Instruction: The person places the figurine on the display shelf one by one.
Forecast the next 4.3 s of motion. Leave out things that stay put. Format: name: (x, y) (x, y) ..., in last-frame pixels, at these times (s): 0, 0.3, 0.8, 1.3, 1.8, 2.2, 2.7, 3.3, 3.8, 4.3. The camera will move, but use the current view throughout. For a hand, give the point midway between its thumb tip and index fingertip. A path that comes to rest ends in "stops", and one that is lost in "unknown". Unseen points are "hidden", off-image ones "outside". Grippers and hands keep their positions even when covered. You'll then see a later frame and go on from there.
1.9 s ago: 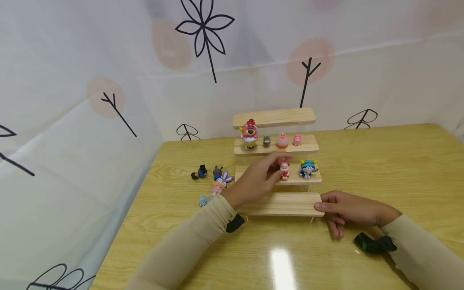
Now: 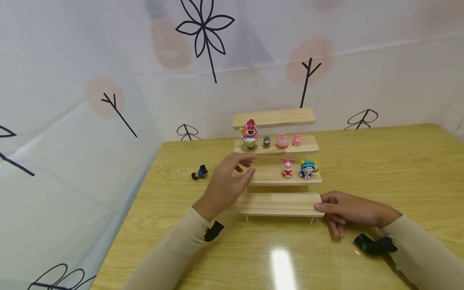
left hand: (262, 164) (246, 163) (230, 158) (220, 157) (210, 158) (206, 161) (203, 167) (205, 173) (208, 176) (207, 178)

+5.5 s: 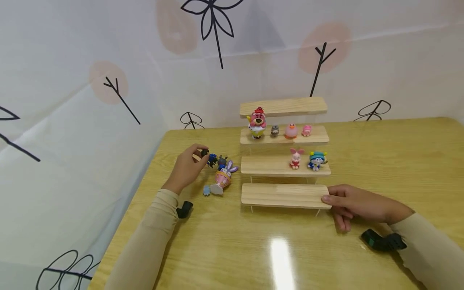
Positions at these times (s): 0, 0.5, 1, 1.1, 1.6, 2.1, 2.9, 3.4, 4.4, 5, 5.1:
black and blue toy person: (210, 159) (216, 157) (235, 160) (240, 159) (266, 161) (275, 160) stops
left hand: (215, 153) (223, 150) (242, 150) (247, 150) (272, 153) (285, 153) (275, 149) (234, 156) (214, 185) (215, 191) (216, 191)

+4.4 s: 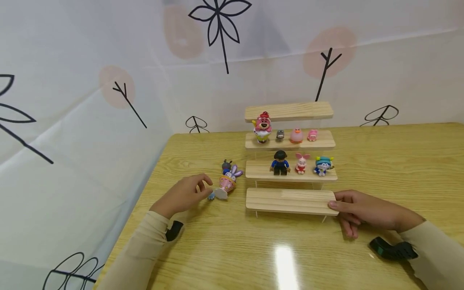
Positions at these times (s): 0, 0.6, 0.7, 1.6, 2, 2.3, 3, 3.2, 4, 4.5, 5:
tiny light blue figurine: (212, 196) (211, 193) (211, 193) (209, 192) (210, 193) (208, 192) (211, 169) (218, 164) (241, 157) (249, 164) (253, 170)
left hand: (219, 189) (220, 195) (220, 195) (219, 195) (219, 195) (219, 194) (221, 170) (228, 165) (251, 157) (262, 163) (264, 170)

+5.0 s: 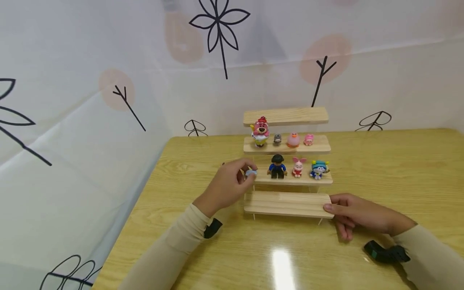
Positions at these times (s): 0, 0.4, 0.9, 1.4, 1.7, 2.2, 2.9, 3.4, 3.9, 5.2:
left hand: (262, 173) (265, 170) (269, 169) (269, 169) (268, 168) (267, 167) (248, 152) (238, 156) (236, 173) (239, 180)

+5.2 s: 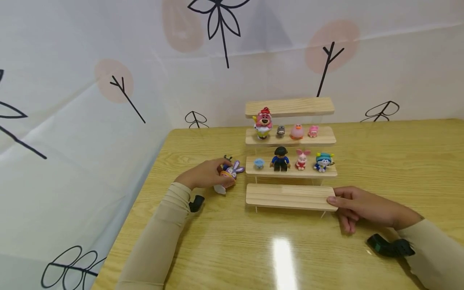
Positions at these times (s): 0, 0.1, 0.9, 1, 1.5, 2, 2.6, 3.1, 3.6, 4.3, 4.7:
purple rabbit ice-cream figurine: (228, 175) (229, 175) (229, 165) (230, 163) (232, 156) (231, 155) (221, 139) (216, 132) (234, 144) (280, 169) (294, 177)
left hand: (240, 173) (241, 174) (240, 163) (241, 161) (242, 154) (241, 152) (228, 135) (223, 128) (241, 140) (287, 170) (302, 180)

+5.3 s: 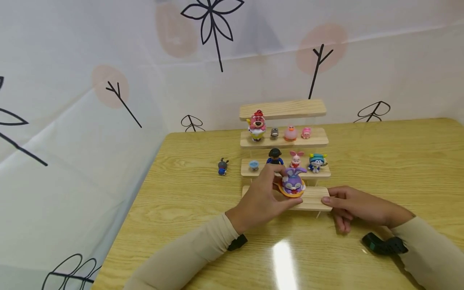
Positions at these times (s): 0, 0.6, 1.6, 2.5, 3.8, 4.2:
left hand: (302, 188) (302, 190) (307, 190) (310, 189) (234, 147) (231, 152)

